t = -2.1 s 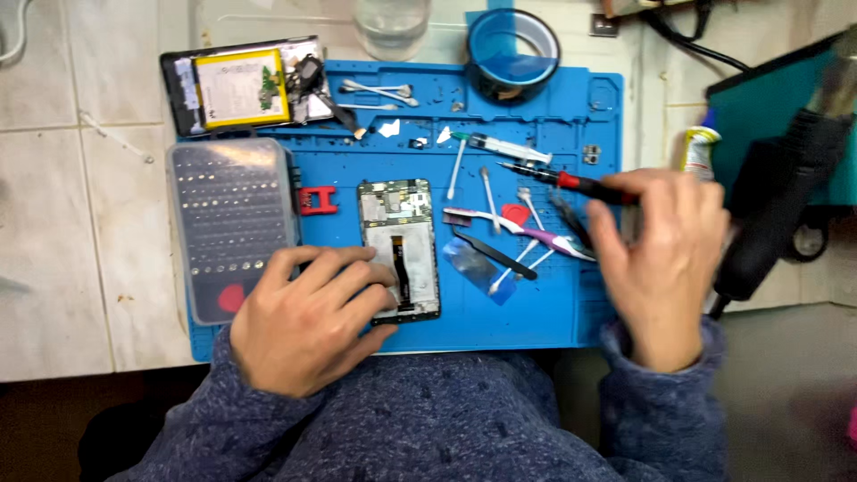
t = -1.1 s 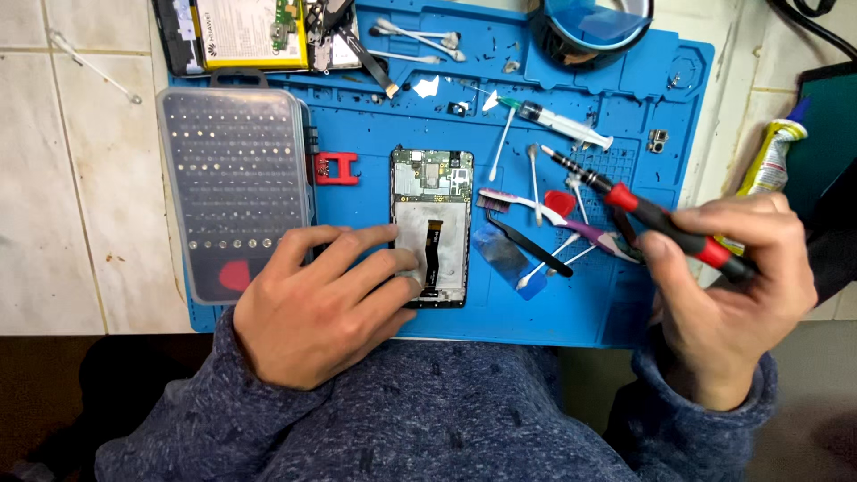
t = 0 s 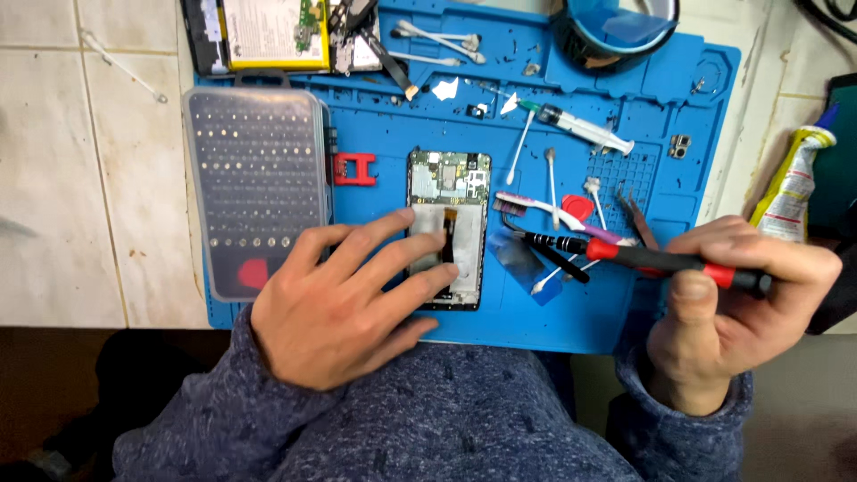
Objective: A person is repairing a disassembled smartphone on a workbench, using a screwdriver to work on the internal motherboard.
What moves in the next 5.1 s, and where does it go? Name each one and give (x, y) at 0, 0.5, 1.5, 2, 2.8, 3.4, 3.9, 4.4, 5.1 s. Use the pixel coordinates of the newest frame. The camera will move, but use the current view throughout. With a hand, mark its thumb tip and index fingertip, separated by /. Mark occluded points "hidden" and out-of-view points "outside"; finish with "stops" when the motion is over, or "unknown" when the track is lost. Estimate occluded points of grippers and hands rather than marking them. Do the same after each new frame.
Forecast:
red and black screwdriver: (636, 256) (650, 189) (624, 150) (625, 158) (627, 172) (610, 152) (602, 151) (558, 152) (569, 148)
left hand: (439, 318)/(450, 268) (441, 310)/(452, 253) (439, 288)/(450, 253) (440, 286)/(448, 255) (441, 291)/(450, 257) (440, 288)/(449, 257) (439, 286)/(447, 259) (439, 294)/(448, 260) (435, 296)/(447, 261)
right hand: (693, 280)/(730, 253) (710, 193)/(755, 186) (661, 138)/(709, 119) (660, 156)/(714, 138) (656, 165)/(713, 158) (634, 144)/(693, 127) (627, 146)/(686, 126) (543, 146)/(571, 138) (565, 129)/(594, 109)

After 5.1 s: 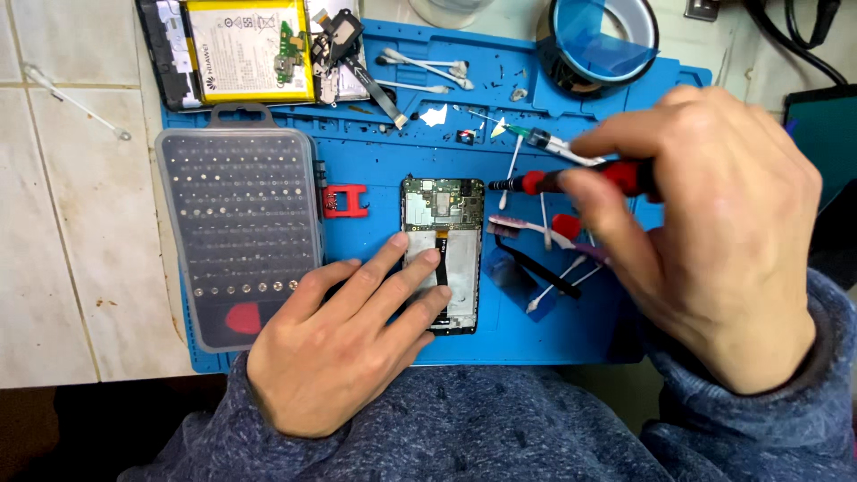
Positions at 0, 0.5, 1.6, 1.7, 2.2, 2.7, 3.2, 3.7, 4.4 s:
red and black screwdriver: (569, 181) (587, 177) (679, 183) (660, 210) (544, 324) (523, 360) (632, 272) (770, 251) (791, 254)
left hand: (433, 326)/(444, 289) (432, 324)/(443, 288) (434, 323)/(446, 291) (434, 330)/(446, 292) (485, 374)/(465, 334) (500, 339)/(494, 299) (228, 354)/(242, 329) (226, 346)/(269, 338) (301, 322)/(307, 324)
right hand: (564, 162)/(593, 143) (603, 161)/(637, 151) (675, 205)/(692, 173) (739, 240)/(765, 220) (595, 336)/(615, 331) (532, 392)/(517, 346) (601, 324)/(632, 293) (713, 287)/(763, 270) (734, 276)/(790, 268)

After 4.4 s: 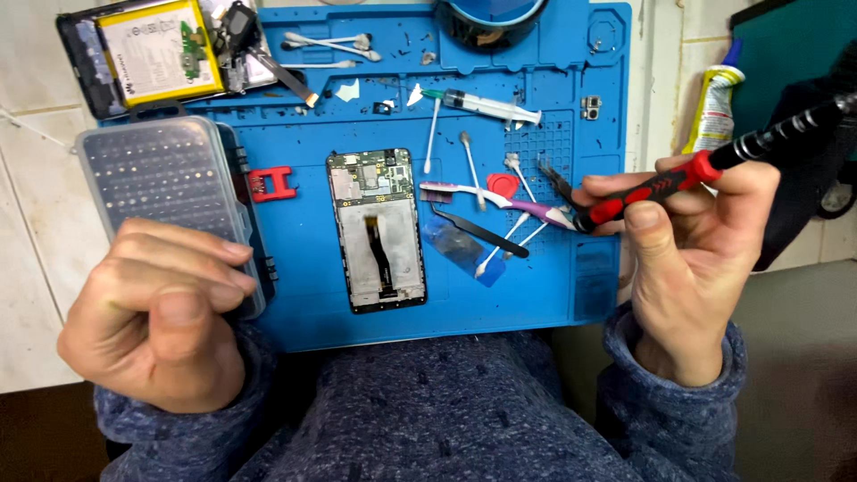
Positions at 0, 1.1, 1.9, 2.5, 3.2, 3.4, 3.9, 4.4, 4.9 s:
red and black screwdriver: (696, 170) (636, 163) (657, 164) (570, 215) (673, 184) (662, 181) (641, 185) (626, 188) (608, 193)
opened smartphone with motherboard: (376, 229) (376, 229) (376, 229) (375, 231) (331, 208) (312, 200) (312, 219) (318, 222) (362, 222)
left hand: (184, 283)/(212, 293) (215, 294)/(243, 313) (355, 294)/(326, 301) (406, 294)/(378, 302) (336, 292)/(305, 256) (307, 294)/(281, 244) (360, 302)/(352, 299) (346, 296)/(347, 312) (377, 301)/(395, 298)
right hand: (645, 203)/(701, 186) (589, 201)/(638, 180) (610, 214)/(657, 178) (548, 235)/(579, 204) (670, 200)/(683, 185) (664, 197)/(672, 184) (646, 194)/(647, 185) (625, 200)/(636, 186) (603, 204)/(622, 187)

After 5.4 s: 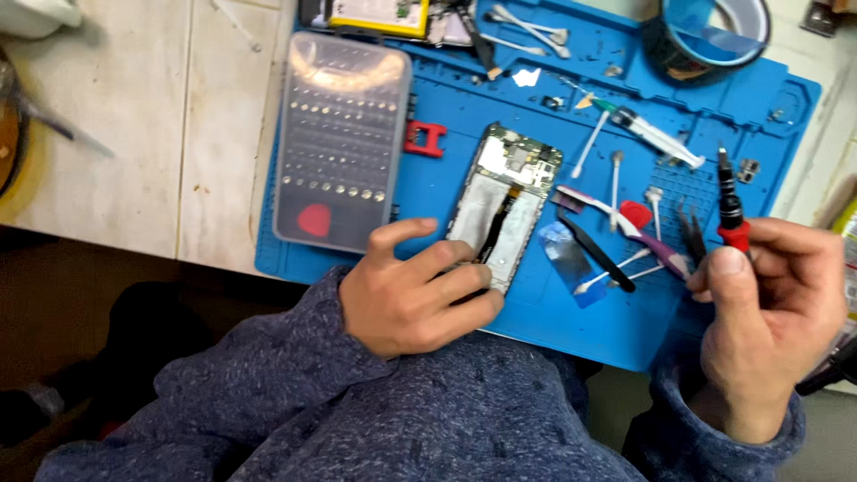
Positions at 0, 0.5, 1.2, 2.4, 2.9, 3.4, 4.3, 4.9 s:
red and black screwdriver: (734, 237) (690, 224) (664, 224) (677, 215) (740, 209) (837, 231) (683, 291) (509, 219)
clear plastic screwdriver bit case: (341, 143) (341, 143) (269, 129) (311, 168) (324, 177) (322, 171) (305, 157) (305, 157)
left hand: (508, 291)/(497, 295) (413, 240)/(309, 195) (314, 236)/(239, 219) (353, 266)/(290, 275) (368, 265)/(310, 274) (377, 259)/(314, 254) (571, 308)/(558, 230) (515, 208)/(501, 206)
right hand: (727, 244)/(752, 236) (681, 235)/(712, 220) (654, 234)/(681, 217) (669, 225)/(694, 207) (739, 220)/(760, 211) outside (680, 319)/(725, 317) (598, 313)/(628, 283)

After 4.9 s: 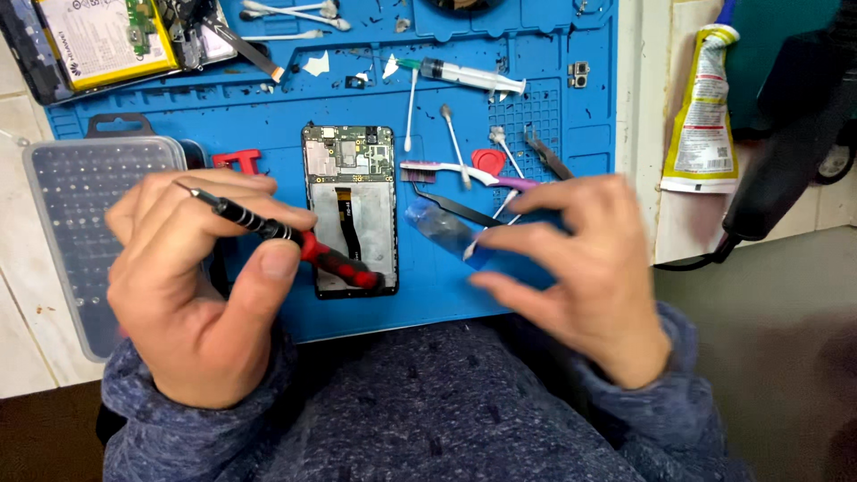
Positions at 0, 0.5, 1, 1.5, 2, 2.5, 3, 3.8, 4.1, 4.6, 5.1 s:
red and black screwdriver: (301, 242) (292, 255) (298, 252) (308, 251) (311, 258) (311, 265) (312, 266) (326, 261) (323, 265) stops
purple and white toothbrush: (487, 178) (487, 178) (487, 178) (517, 177) (538, 175) (481, 197) stops
syringe with green tip: (469, 76) (469, 76) (469, 76) (469, 76) (469, 76) (469, 76) (469, 76) (469, 76) (471, 83) (498, 98) (545, 104)
silver metal tweezers: (548, 158) (548, 158) (548, 158) (548, 158) (548, 158) (562, 177) (638, 150) (576, 174) stops
black curved tweezers: (459, 210) (468, 193) (465, 201) stops
left hand: (287, 234)/(297, 228) (284, 248)/(265, 257) (292, 245)/(281, 251) (307, 241)/(298, 240) (312, 252)/(302, 242) (312, 259)/(303, 254) (316, 262)/(308, 252) (330, 255)/(319, 254) (335, 267)/(324, 261) (336, 277)/(331, 265) (325, 279)/(327, 272)
right hand: (469, 282)/(487, 241) (486, 210)/(496, 225) (617, 178)/(599, 195) (563, 195)/(582, 187) (577, 213)/(587, 217) (560, 189)/(587, 185) (604, 178)/(617, 181) (555, 178)/(571, 190) (505, 131)/(526, 84) (524, 122)/(539, 116) (574, 133)/(585, 131)

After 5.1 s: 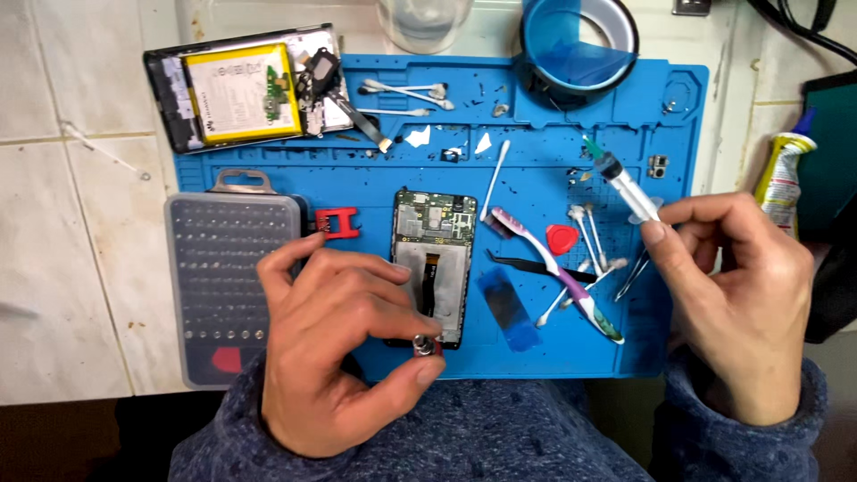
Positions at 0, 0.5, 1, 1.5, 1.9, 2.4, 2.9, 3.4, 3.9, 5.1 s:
red and black screwdriver: (427, 345) (437, 334) (436, 336) (439, 329) (440, 323) (457, 341) (466, 305) (363, 351) (312, 343) (336, 331)
clear plastic screwdriver bit case: (234, 289) (234, 289) (234, 289) (234, 289) (234, 289) (234, 289) (234, 289) (234, 289) (230, 291) (252, 285)
syringe with green tip: (628, 189) (606, 229) (639, 225) (622, 218) (615, 210) stops
left hand: (438, 360)/(427, 343) (434, 345)/(447, 324) (441, 343)/(442, 330) (439, 334)/(433, 320) (440, 325)/(442, 315) (451, 367)/(454, 334) (393, 448)/(377, 443) (108, 410)/(52, 309) (97, 476)/(99, 321) (84, 380)/(111, 307)
right hand: (653, 220)/(664, 219) (637, 248)/(654, 250) (667, 255)/(689, 261) (651, 254)/(668, 260) (579, 286)/(597, 282) (453, 352)/(473, 332) (458, 338)/(485, 330) (366, 402)/(344, 384) (308, 376)/(303, 384) (328, 368)/(304, 324)

